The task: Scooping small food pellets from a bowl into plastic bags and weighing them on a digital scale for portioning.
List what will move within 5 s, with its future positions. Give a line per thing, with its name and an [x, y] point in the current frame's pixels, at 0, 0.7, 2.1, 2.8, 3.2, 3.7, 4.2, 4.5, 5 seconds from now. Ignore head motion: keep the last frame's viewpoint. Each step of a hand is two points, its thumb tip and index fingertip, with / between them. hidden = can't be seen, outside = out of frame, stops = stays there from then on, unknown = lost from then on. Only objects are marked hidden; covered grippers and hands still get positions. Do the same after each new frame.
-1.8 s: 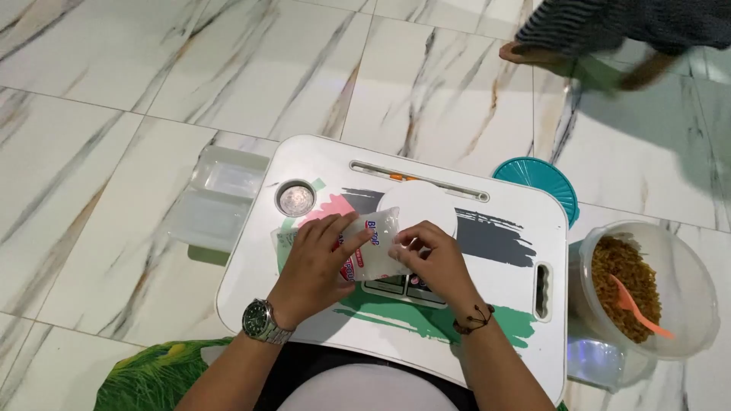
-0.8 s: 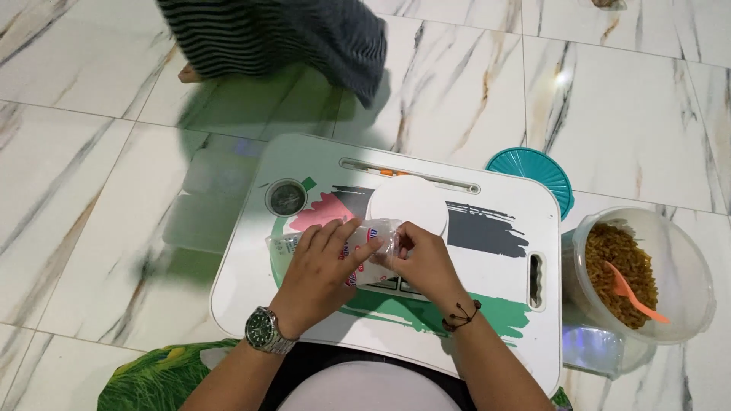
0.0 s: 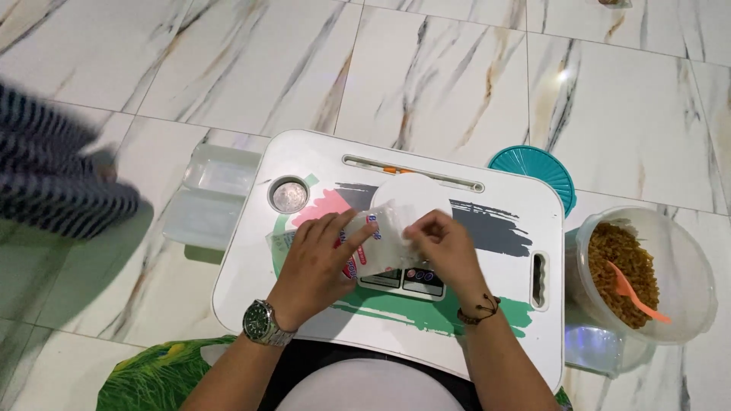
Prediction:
printed pack of plastic bags: [338, 247] [300, 221] stops
clear plastic pouch: [392, 233] [419, 209] [388, 260] [392, 259] [390, 261] [386, 262] stops
left hand: [350, 271]/[375, 222] [330, 228]/[299, 181] [390, 236]/[385, 232] [396, 254]/[385, 231] [397, 267]/[386, 239] [395, 264]/[385, 240] [393, 268]/[385, 240] stops
right hand: [407, 231]/[412, 230] [453, 204]/[461, 199] [394, 248]/[393, 238] [396, 251]/[394, 238] [400, 247]/[395, 246] [392, 248]/[389, 253] [393, 250]/[393, 256] [392, 247]/[386, 259] [392, 247]/[384, 265]

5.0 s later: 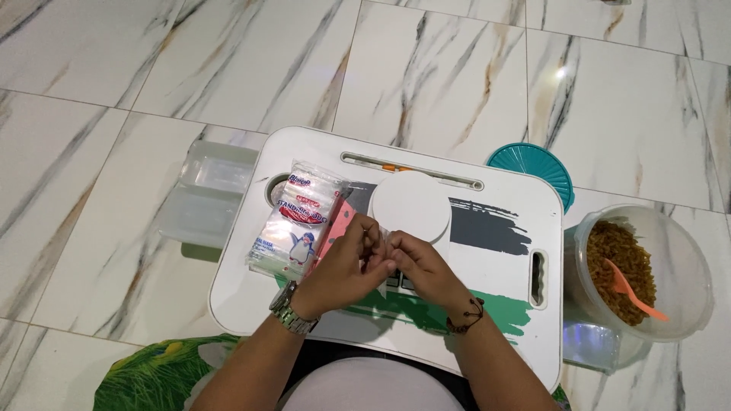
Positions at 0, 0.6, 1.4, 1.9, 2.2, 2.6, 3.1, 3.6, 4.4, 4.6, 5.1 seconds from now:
left hand: [389, 264]/[380, 241] [390, 268]/[378, 243] [386, 264]/[379, 240] [385, 259]/[379, 241] [378, 245]/[374, 241] [385, 257]/[384, 250] [382, 243]/[377, 253] [381, 242]/[377, 255] [378, 238]/[371, 256] [375, 235]/[368, 247] [404, 268]/[388, 207]
right hand: [392, 246]/[384, 263] [393, 247]/[383, 264] [390, 247]/[383, 262] [391, 248]/[387, 263] [379, 263]/[384, 265] [388, 254]/[384, 261] [389, 243]/[385, 260] [390, 242]/[389, 264] [399, 238]/[398, 258] [388, 236]/[390, 245] [402, 242]/[387, 243]

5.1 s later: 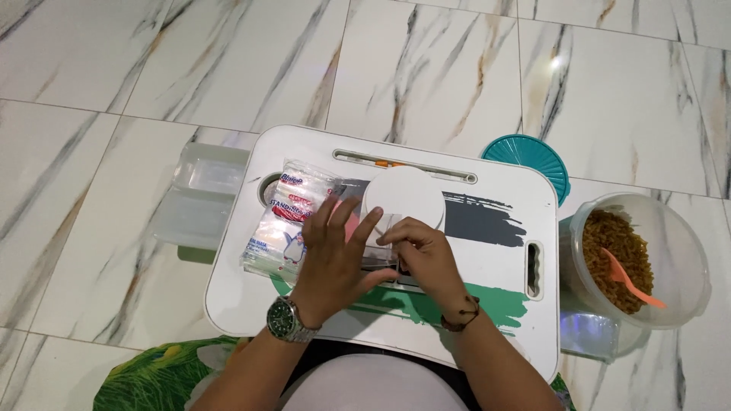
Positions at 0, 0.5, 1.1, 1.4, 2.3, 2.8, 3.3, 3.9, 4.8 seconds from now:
clear plastic pouch: [378, 247] [378, 246] [366, 244] [369, 241] [322, 230] [330, 218] [330, 218] [327, 216] [338, 230]
orange plastic scoop: [626, 279] [626, 279] [626, 279] [626, 279] [635, 265] [637, 262] [628, 254] [637, 250] [618, 244]
left hand: [399, 267]/[380, 207] [383, 261]/[386, 221] [348, 241]/[340, 208] [360, 252]/[354, 205] [288, 224]/[341, 205] [295, 210]/[350, 178] [296, 211]/[355, 181] [298, 208]/[355, 180] [301, 205]/[363, 184]
right hand: [397, 240]/[382, 242] [377, 261]/[374, 237] [379, 262]/[381, 225] [379, 259]/[381, 225] [626, 252]/[631, 245] [627, 273]/[628, 284] [628, 268]/[621, 266] [640, 269]/[635, 269] [630, 265]/[618, 266]

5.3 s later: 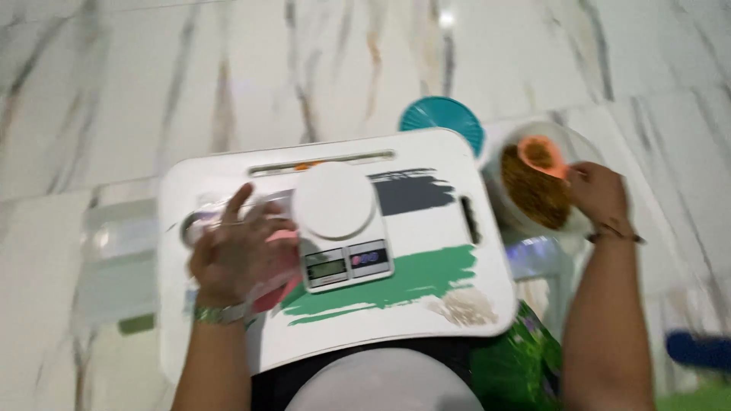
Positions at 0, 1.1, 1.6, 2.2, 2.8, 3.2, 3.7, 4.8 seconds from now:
clear plastic pouch: [246, 249] [270, 257] [263, 262] [268, 259] [284, 252] [313, 213] [320, 214] [330, 208]
orange plastic scoop: [548, 160] [243, 205] [238, 195] [561, 201] [534, 220] stops
left hand: [213, 233]/[249, 188] [234, 223]/[287, 200] [214, 224]/[267, 193] [215, 222]/[257, 188] [226, 220]/[248, 185] [305, 231]/[309, 224] [317, 241]/[316, 232] [304, 235]/[307, 221]
right hand: [573, 177]/[570, 174] [320, 184]/[319, 174] [318, 179]/[309, 165] [568, 212]/[573, 210] [314, 281]/[312, 230] [315, 248]/[328, 209] [321, 233]/[325, 221] [313, 235]/[317, 230]

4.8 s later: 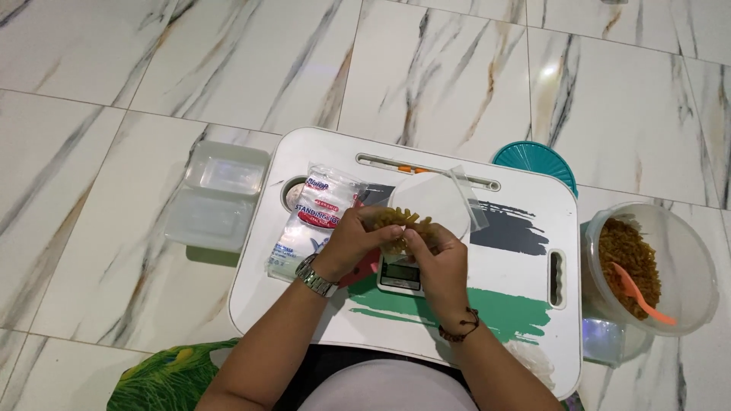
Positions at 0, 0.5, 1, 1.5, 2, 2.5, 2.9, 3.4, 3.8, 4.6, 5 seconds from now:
clear plastic pouch: [425, 213] [426, 216] [426, 220] [425, 218] [435, 214] [436, 214] [436, 214] [436, 214] [438, 215] [399, 242] [359, 226]
left hand: [401, 230]/[401, 218] [389, 214]/[386, 221] [386, 217]/[389, 240] [385, 217]/[385, 238] [373, 204]/[373, 222] [346, 190]/[352, 207] [340, 185]/[348, 204] [341, 185]/[349, 203] [345, 188]/[351, 203] [419, 290]/[404, 201] [344, 219]/[368, 186]
right hand: [408, 232]/[407, 229] [457, 219]/[456, 205] [446, 235]/[454, 218] [444, 238]/[452, 220] [465, 224]/[467, 213] [522, 212]/[514, 210] [517, 215]/[507, 212] [497, 209]/[490, 208] [479, 219]/[479, 223] [426, 243]/[425, 237] [608, 233]/[612, 237]

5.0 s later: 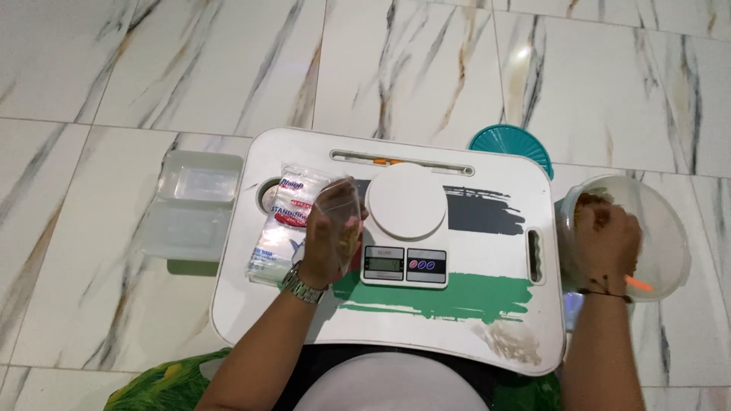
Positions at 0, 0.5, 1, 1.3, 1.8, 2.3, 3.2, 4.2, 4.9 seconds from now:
clear plastic pouch: [342, 223] [347, 225] [334, 224] [331, 223] [332, 222] [335, 222] [334, 222] [347, 222] [361, 234]
orange plastic scoop: [630, 280] [645, 235] [646, 224] [651, 217] [642, 219] [637, 218] [644, 215] [638, 207] [404, 166]
left hand: [324, 217]/[348, 182] [328, 213]/[353, 180] [305, 211]/[340, 175] [300, 207]/[339, 175] [302, 208]/[342, 175] [305, 208]/[345, 174] [307, 208]/[345, 175] [330, 209]/[357, 182] [341, 199]/[388, 191]
right hand: [588, 213]/[592, 216] [618, 220]/[628, 253] [619, 246]/[605, 247] [623, 245]/[610, 238] [616, 242]/[607, 236] [610, 243]/[602, 235] [614, 240]/[609, 234] [632, 236]/[626, 233] [475, 188]/[462, 174]

